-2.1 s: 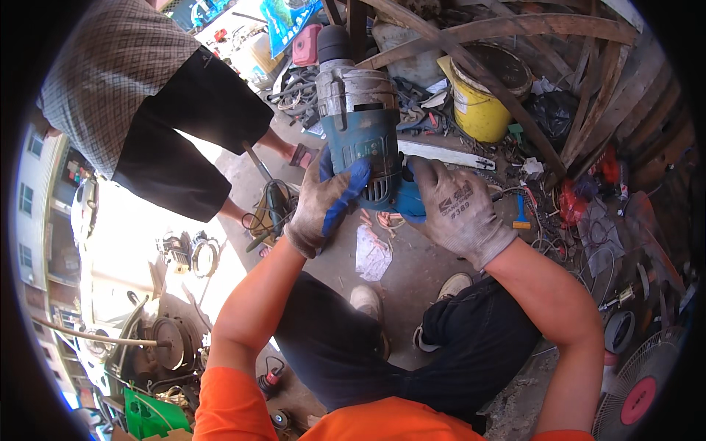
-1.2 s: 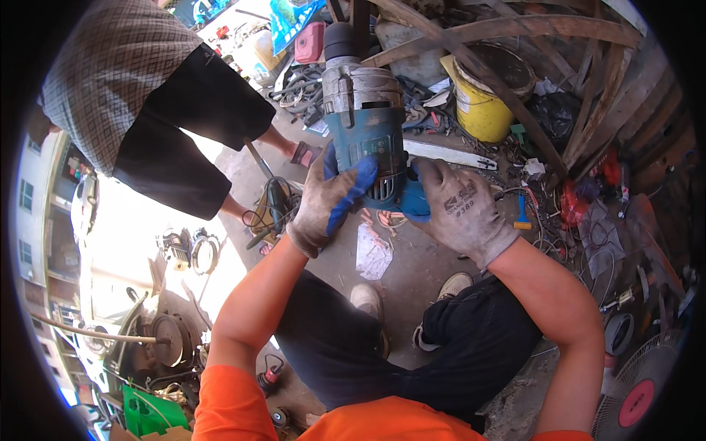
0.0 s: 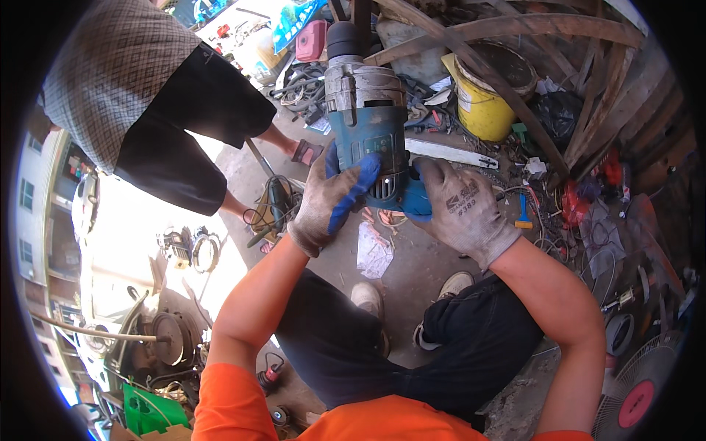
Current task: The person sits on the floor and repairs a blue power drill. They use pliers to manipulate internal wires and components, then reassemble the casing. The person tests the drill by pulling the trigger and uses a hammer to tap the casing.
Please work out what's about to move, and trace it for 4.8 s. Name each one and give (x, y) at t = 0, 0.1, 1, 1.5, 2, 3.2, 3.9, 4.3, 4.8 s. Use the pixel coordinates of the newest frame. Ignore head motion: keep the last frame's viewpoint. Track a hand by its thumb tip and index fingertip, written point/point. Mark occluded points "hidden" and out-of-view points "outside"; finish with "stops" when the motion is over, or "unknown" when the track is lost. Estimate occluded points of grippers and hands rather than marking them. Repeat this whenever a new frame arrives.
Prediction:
blue power drill: (368, 129) (368, 129) (368, 131) (344, 133) (309, 141) (414, 216) (405, 232) (391, 232) (405, 224)
grey power cord: hidden hidden hidden hidden (447, 187) (447, 187) (447, 187) (447, 187) (484, 177)
left hand: (373, 162)/(370, 144) (374, 163)/(370, 145) (371, 161)/(372, 147) (331, 182)/(339, 146) (299, 171)/(296, 130) (410, 239)/(415, 222) (403, 241)/(401, 233) (389, 242)/(392, 235) (403, 232)/(404, 229)
right hand: (405, 210)/(427, 171) (406, 210)/(427, 170) (416, 220)/(426, 171) (481, 178)/(503, 108) (574, 288)/(580, 291) (520, 330)/(530, 320) (425, 272)/(431, 253) (428, 212)/(435, 193) (488, 183)/(500, 178)

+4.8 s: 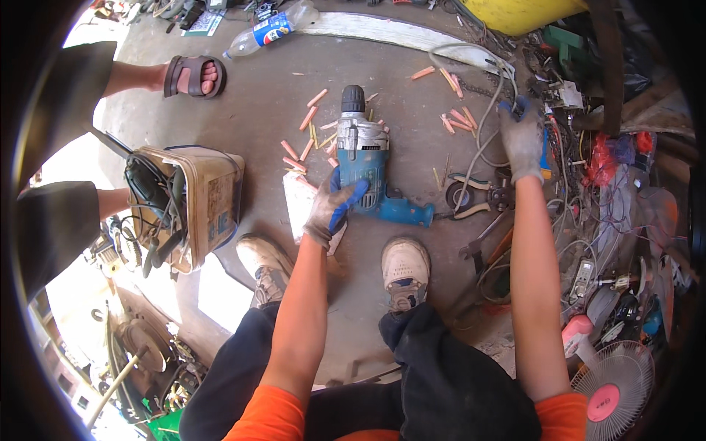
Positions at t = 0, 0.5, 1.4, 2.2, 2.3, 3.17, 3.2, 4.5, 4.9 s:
blue power drill: (362, 163) (359, 163) (349, 158) (352, 155) (352, 156) (358, 156) (358, 155) (373, 149) (371, 146)
grey power cord: (499, 94) (500, 139) stops
left hand: (361, 184)/(359, 167) (355, 188)/(335, 165) (402, 217)/(412, 200) (401, 218)/(413, 200) (400, 216)/(413, 199) (344, 199)/(362, 166) (345, 201)/(362, 166) (333, 161)/(387, 149) (339, 157)/(382, 148)
right hand: (502, 103)/(519, 98) (418, 237)/(423, 201) (431, 221)/(427, 216) (430, 223)/(426, 210) (428, 222)/(425, 209) (400, 224)/(404, 201) (402, 223)/(405, 201) (412, 221)/(416, 191) (427, 216)/(437, 183)

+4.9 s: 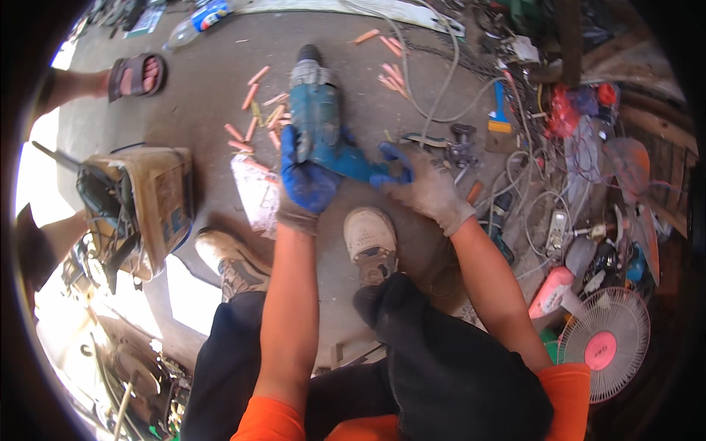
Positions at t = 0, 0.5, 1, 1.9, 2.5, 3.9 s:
blue power drill: (318, 116) (327, 111) (339, 97) (348, 92) (340, 88) (303, 115)
long metal file with orange handle: (470, 201) (467, 215) (474, 248) (450, 255) (444, 241) (471, 204)
blue drill handle casing half: hidden hidden hidden hidden (370, 153) (280, 176)
left hand: (284, 130)/(328, 115) (292, 123)/(333, 110) (329, 97)/(348, 94) (345, 89)/(358, 93) (333, 97)/(352, 101) (279, 170)/(278, 156)
right hand: (385, 180)/(391, 145) (462, 204)/(479, 193) (514, 304)/(512, 263) (472, 291)/(471, 272) (492, 262)/(466, 258) (402, 193)/(412, 177)

